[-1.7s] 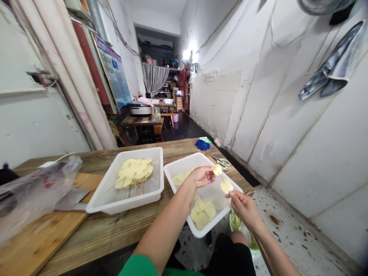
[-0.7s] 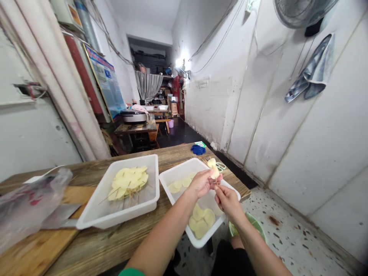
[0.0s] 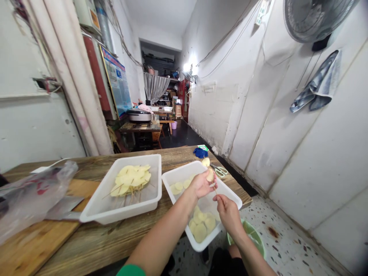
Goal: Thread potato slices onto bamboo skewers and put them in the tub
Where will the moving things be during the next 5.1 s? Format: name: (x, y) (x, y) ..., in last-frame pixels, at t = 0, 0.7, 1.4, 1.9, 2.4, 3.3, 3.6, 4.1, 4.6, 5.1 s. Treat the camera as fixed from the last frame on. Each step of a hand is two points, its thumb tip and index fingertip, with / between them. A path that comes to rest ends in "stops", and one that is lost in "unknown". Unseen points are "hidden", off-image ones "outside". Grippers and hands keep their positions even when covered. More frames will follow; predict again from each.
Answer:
bamboo skewer with potato slices: (210, 176) (213, 188) (218, 183) (227, 175) (223, 178) (214, 197) (215, 196) (214, 196) (215, 196) (218, 196)
thin potato slice: hidden hidden hidden hidden (209, 206) (200, 170) (199, 170) (201, 172) (203, 173) (207, 173)
left hand: (210, 170)/(214, 172) (201, 163)/(204, 163) (216, 169)/(220, 171) (208, 229)/(212, 219) (207, 205)/(211, 205) (203, 173)/(201, 173) (201, 174)/(200, 171) (200, 173)/(201, 172) (202, 174)/(203, 175) (206, 175)/(206, 174)
right hand: (217, 196)/(214, 202) (224, 206)/(221, 214) (225, 200)/(221, 205) (232, 193)/(227, 196) (228, 195)/(223, 199) (228, 218)/(224, 227) (228, 218)/(225, 227) (228, 218)/(225, 227) (229, 220)/(226, 229) (229, 217)/(226, 225)

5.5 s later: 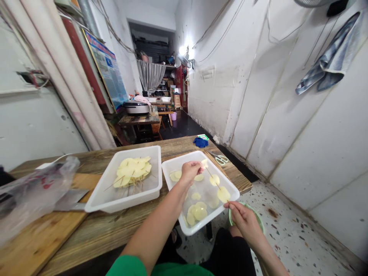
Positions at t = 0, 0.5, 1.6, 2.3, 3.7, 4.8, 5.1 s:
bamboo skewer with potato slices: (216, 183) (217, 184) (216, 182) (217, 184) (220, 183) (216, 176) (213, 177)
left hand: (203, 164)/(202, 164) (206, 164)/(205, 165) (203, 162)/(203, 164) (203, 161)/(203, 164) (202, 164)/(202, 164) (207, 160)/(209, 160) (206, 160)/(207, 157)
right hand: (230, 204)/(224, 208) (231, 203)/(225, 207) (228, 202)/(222, 203) (232, 208)/(227, 204) (235, 204)/(229, 202) (225, 192)/(222, 195) (222, 193)/(218, 197)

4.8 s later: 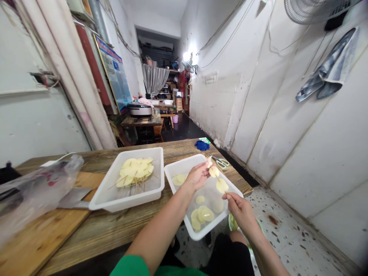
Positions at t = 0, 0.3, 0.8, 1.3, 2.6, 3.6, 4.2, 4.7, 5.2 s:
bamboo skewer with potato slices: (218, 179) (215, 180) (225, 168) (223, 167) (211, 178) (212, 176) (212, 179) stops
thin potato slice: (209, 162) (207, 163) (221, 155) (218, 155) (202, 168) (204, 166) (203, 168) (206, 170) (206, 169)
thin potato slice: hidden hidden hidden hidden (192, 159) (200, 160) (200, 161) stops
left hand: (209, 162)/(211, 163) (208, 163)/(209, 160) (214, 176)/(212, 173) (203, 199)/(200, 191) (194, 160)/(192, 160) (199, 161)/(199, 162) (199, 160)/(197, 163) (202, 163)/(201, 165) (202, 161)/(201, 163)
right hand: (227, 195)/(223, 198) (223, 195)/(219, 199) (232, 189)/(227, 192) (231, 186)/(226, 190) (223, 193)/(221, 198) (223, 192)/(220, 197) (224, 196)/(221, 200) (226, 196)/(223, 202) (225, 199)/(222, 204)

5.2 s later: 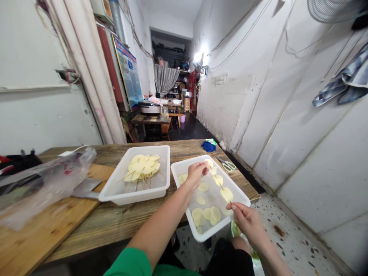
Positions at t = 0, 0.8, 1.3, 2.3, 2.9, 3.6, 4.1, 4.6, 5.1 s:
bamboo skewer with potato slices: (220, 183) (222, 184) (221, 186) (225, 184) (213, 158) (214, 162) (205, 169) (210, 167) (202, 172)
thin potato slice: (213, 171) (214, 173) (213, 175) (216, 174) (212, 148) (213, 152) hidden hidden hidden
thin potato slice: (209, 163) (210, 165) (210, 167) (212, 167) (211, 143) (212, 146) (199, 155) (206, 151) (194, 157)
left hand: (209, 163)/(208, 165) (209, 162)/(207, 164) (209, 163)/(207, 165) (210, 166)/(209, 167) (213, 163)/(219, 165) (218, 168)/(221, 169) (205, 161)/(207, 162) (213, 165)/(215, 167) (195, 158)/(201, 158)
right hand: (232, 204)/(227, 208) (237, 208)/(231, 208) (237, 211)/(232, 207) (240, 207)/(235, 207) (217, 174)/(214, 180) (218, 179)/(215, 183) (214, 184)/(210, 188) (216, 183)/(212, 187) (212, 187)/(209, 192)

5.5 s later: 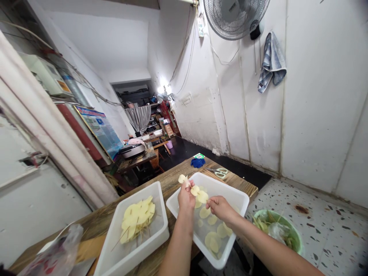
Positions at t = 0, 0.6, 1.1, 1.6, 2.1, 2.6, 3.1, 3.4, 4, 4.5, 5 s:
bamboo skewer with potato slices: (194, 190) (194, 191) (195, 192) (194, 194) (196, 194) (198, 193) (214, 171) (213, 175) (203, 189) (202, 191) (202, 192)
thin potato slice: hidden hidden hidden hidden hidden hidden (209, 167) (208, 170) (197, 186) (197, 190) (197, 192)
thin potato slice: (182, 179) (181, 181) (181, 181) (180, 183) (183, 185) (190, 185) (205, 162) (204, 165) (192, 184) (192, 187) (192, 189)
thin potato slice: hidden hidden hidden hidden hidden hidden hidden (214, 220) (185, 185) (181, 184) (181, 184)
left hand: (187, 179)/(188, 182) (179, 181)/(184, 179) (182, 182)/(184, 180) (181, 179)/(183, 178) (180, 179)/(182, 180) (187, 177)/(189, 177) (213, 203)/(211, 201) (210, 204)/(208, 204) (187, 183)/(185, 183) (179, 183)/(179, 183) (178, 183)/(178, 182)
right hand: (209, 202)/(207, 209) (209, 202)/(207, 209) (209, 202)/(207, 209) (207, 204)/(206, 211) (208, 202)/(209, 209) (208, 202)/(209, 210) (225, 186)/(223, 191) (223, 187)/(223, 193) (218, 196)/(220, 204) (219, 198)/(221, 206) (220, 200)/(221, 207)

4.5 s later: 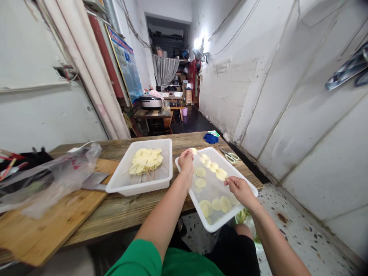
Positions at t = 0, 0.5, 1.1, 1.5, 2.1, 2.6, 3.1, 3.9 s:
left hand: (191, 150)/(191, 150) (191, 149)/(191, 148) (191, 149)/(190, 149) (191, 149)/(190, 148) (191, 150)/(191, 150) (196, 151)/(196, 151) (196, 151)/(195, 153) (196, 155)/(195, 155)

